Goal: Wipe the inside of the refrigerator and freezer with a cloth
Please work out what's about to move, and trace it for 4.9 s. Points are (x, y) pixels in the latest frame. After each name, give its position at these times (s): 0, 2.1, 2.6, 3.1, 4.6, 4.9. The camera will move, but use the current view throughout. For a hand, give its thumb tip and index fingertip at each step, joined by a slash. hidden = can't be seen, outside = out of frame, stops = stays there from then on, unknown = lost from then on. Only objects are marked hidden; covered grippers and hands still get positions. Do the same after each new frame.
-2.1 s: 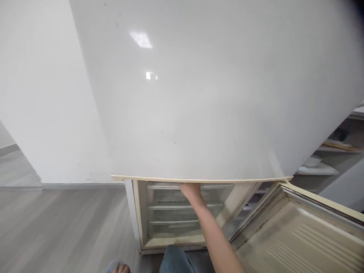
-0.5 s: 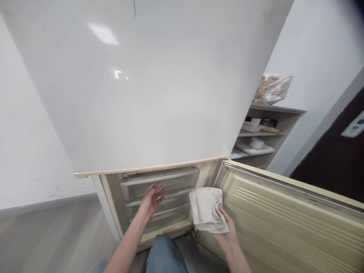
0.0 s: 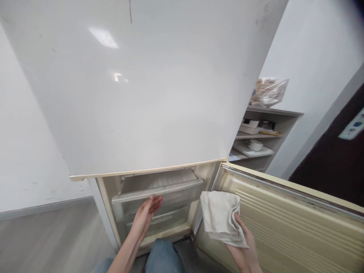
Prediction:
white cleaning cloth: (222, 217) hidden hidden (131, 190) hidden (167, 180)
translucent plastic freezer drawer: (159, 194) (159, 205) (157, 206) (158, 206) stops
left hand: (153, 195)/(159, 196) (153, 218)/(163, 225) stops

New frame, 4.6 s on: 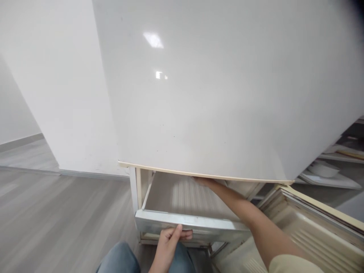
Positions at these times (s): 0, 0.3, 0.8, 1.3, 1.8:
white cleaning cloth: hidden (194, 182) (196, 185) (199, 189) (168, 186)

